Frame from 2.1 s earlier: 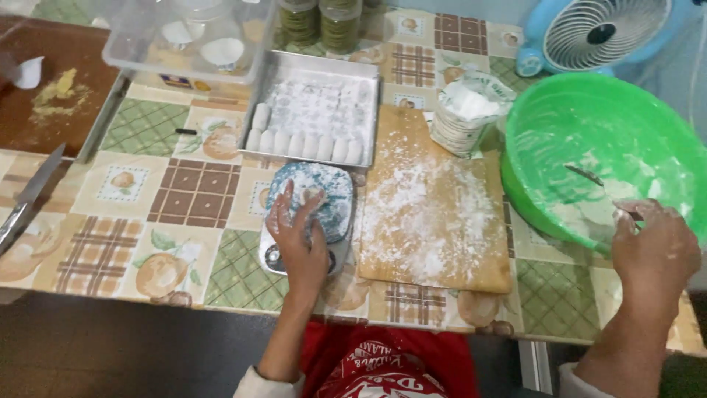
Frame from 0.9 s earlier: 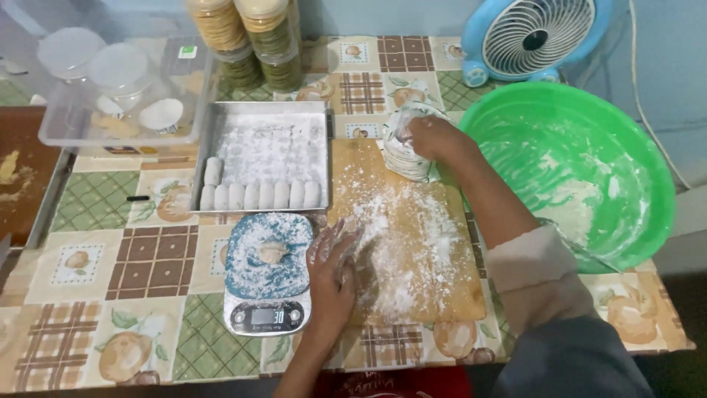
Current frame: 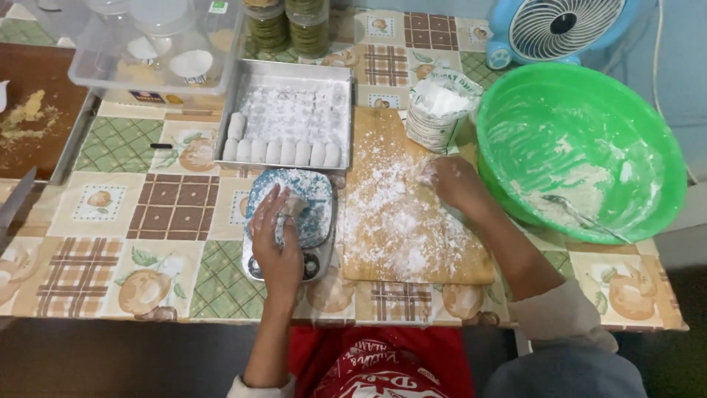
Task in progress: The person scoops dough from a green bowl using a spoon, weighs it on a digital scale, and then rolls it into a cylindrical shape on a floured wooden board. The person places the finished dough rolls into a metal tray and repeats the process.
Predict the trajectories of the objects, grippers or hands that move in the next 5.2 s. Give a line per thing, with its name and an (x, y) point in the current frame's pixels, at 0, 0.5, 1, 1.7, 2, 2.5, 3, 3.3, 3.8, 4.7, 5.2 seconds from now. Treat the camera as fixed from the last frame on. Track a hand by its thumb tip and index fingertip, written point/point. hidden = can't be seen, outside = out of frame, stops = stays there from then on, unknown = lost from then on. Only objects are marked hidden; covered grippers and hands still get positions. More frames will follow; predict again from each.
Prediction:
white dough piece: (294, 205) (294, 205) (294, 205) (306, 186) (342, 185) (405, 184) (442, 182) (446, 192) (417, 204) (414, 199) (412, 196)
left hand: (287, 220)/(287, 194) (256, 233)/(247, 202) (250, 233)/(241, 204) (251, 237)/(242, 210) (249, 238)/(239, 210) (266, 225)/(261, 196) (346, 217)/(348, 188) (368, 218)/(373, 187) (372, 209)/(374, 181) (346, 198)/(342, 179) (367, 200)/(367, 182)
right hand: (425, 187)/(431, 180) (448, 84)/(448, 77) (302, 179)/(295, 175) (311, 200)/(306, 186) (291, 214)/(278, 196) (417, 160)/(397, 169) (459, 170)/(439, 168) (459, 163)/(442, 170) (422, 190)/(430, 176) (419, 206)/(405, 174) (416, 210)/(416, 174)

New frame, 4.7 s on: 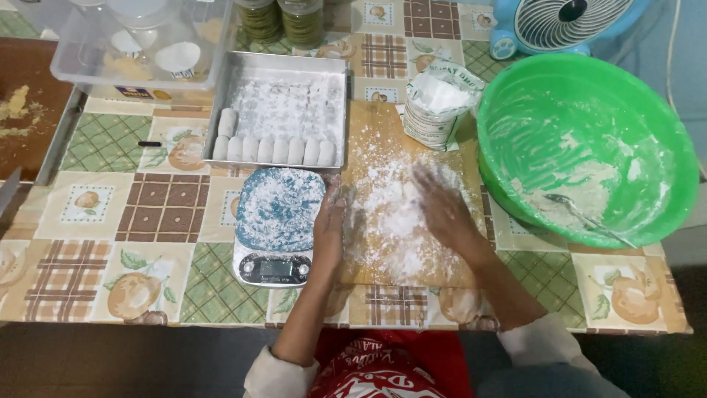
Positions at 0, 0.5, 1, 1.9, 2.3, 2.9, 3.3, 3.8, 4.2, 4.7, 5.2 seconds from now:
left hand: (341, 202)/(337, 181) (362, 205)/(363, 185) (390, 196)/(388, 179) (354, 191)/(353, 177) (391, 195)/(386, 180) (310, 189)/(308, 176) (322, 207)/(320, 189) (323, 203)/(322, 187) (323, 205)/(322, 189) (317, 204)/(315, 188) (323, 212)/(323, 195)
right hand: (417, 208)/(403, 175) (414, 212)/(415, 175) (419, 220)/(400, 179) (420, 212)/(416, 170) (423, 213)/(398, 182) (368, 250)/(355, 209) (378, 235)/(370, 197) (429, 215)/(402, 177) (425, 212)/(395, 181) (371, 246)/(357, 201) (408, 211)/(405, 180)

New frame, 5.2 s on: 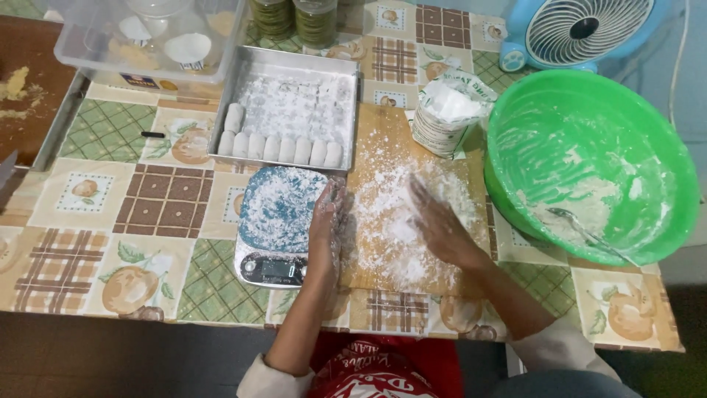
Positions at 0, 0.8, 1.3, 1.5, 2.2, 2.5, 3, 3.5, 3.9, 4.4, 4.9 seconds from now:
white dough piece: hidden (388, 219) (388, 221) (386, 219) (392, 200) (394, 192) (398, 180) (274, 116) (246, 119) stops
left hand: (328, 212)/(328, 195) (321, 208)/(321, 189) (323, 208)/(322, 191) (322, 205)/(321, 188) (308, 206)/(309, 187) (310, 201)/(311, 183) (265, 191)/(268, 171) (201, 179)/(204, 163) (189, 167)/(194, 154) (194, 180)/(200, 167) (288, 185)/(288, 164)
right hand: (412, 214)/(411, 184) (398, 240)/(373, 193) (393, 239)/(370, 196) (389, 237)/(377, 187) (412, 192)/(411, 171) (390, 195)/(395, 177) (399, 155)/(395, 169) (279, 100)/(283, 102) (266, 105)/(275, 98) (259, 108)/(269, 99) (388, 138)/(386, 132)

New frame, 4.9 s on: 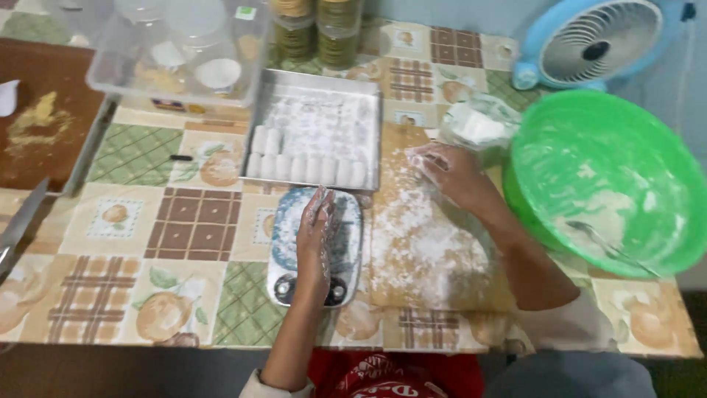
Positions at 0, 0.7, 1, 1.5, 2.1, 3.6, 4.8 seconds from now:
metal spoon: (608, 245) (593, 223) (620, 220) (592, 230) (613, 227) (607, 224) (417, 217)
white dough piece: hidden hidden hidden hidden (575, 209) (573, 213) (386, 208)
left hand: (325, 209)/(321, 187) (546, 248)/(555, 217) (546, 252)/(554, 214) (542, 256)/(546, 215) (543, 254)/(553, 213) (535, 262)/(551, 218) (370, 250)/(380, 207)
right hand: (419, 161)/(415, 154) (615, 235)/(614, 235) (651, 227)/(641, 233) (614, 234)/(608, 239) (622, 229)/(616, 226) (626, 229)/(633, 240) (427, 224)/(429, 206)

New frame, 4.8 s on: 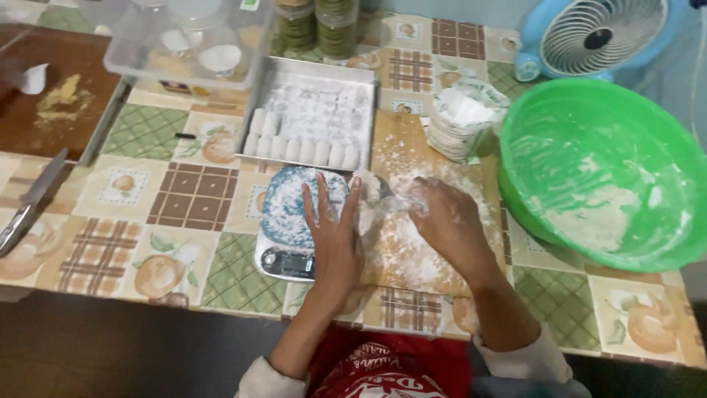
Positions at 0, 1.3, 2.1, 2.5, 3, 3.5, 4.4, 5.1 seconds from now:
metal spoon: (400, 198) (361, 188) (337, 187) (339, 186) (341, 203) (345, 206) (342, 207) (359, 199)
white dough piece: (368, 186) (309, 202) (303, 203) stops
left hand: (350, 226)/(359, 182) (279, 239)/(304, 195) (258, 231)/(302, 186) (250, 237)/(282, 200) (296, 251)/(326, 199) (294, 255)/(311, 192) (288, 206)/(299, 189) (244, 212)/(259, 197)
right hand: (411, 206)/(415, 189) (381, 207)/(386, 193) (367, 190)/(360, 176) (367, 188)/(363, 172) (355, 212)/(358, 194) (363, 217)/(366, 201) (367, 215)/(360, 208) (390, 209)/(392, 193)

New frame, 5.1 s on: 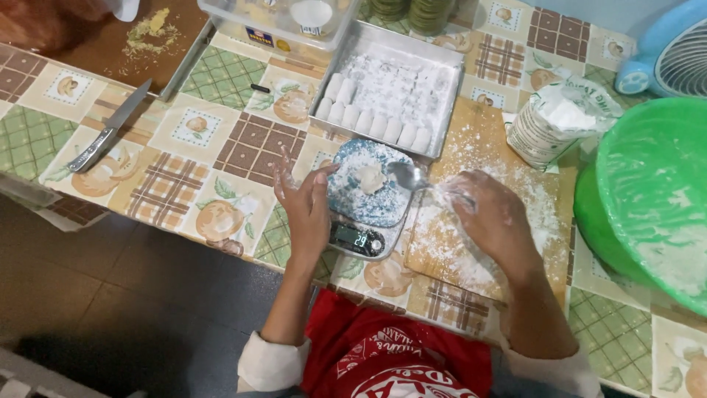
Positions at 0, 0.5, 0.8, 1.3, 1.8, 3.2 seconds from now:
metal spoon: (429, 186) (614, 228) (705, 248) outside (692, 239) (415, 202)
left hand: (321, 176)/(335, 164) (400, 202)/(405, 191) (474, 253)/(481, 235) (489, 252)/(490, 233) (485, 246)/(483, 227) (377, 196)/(380, 182)

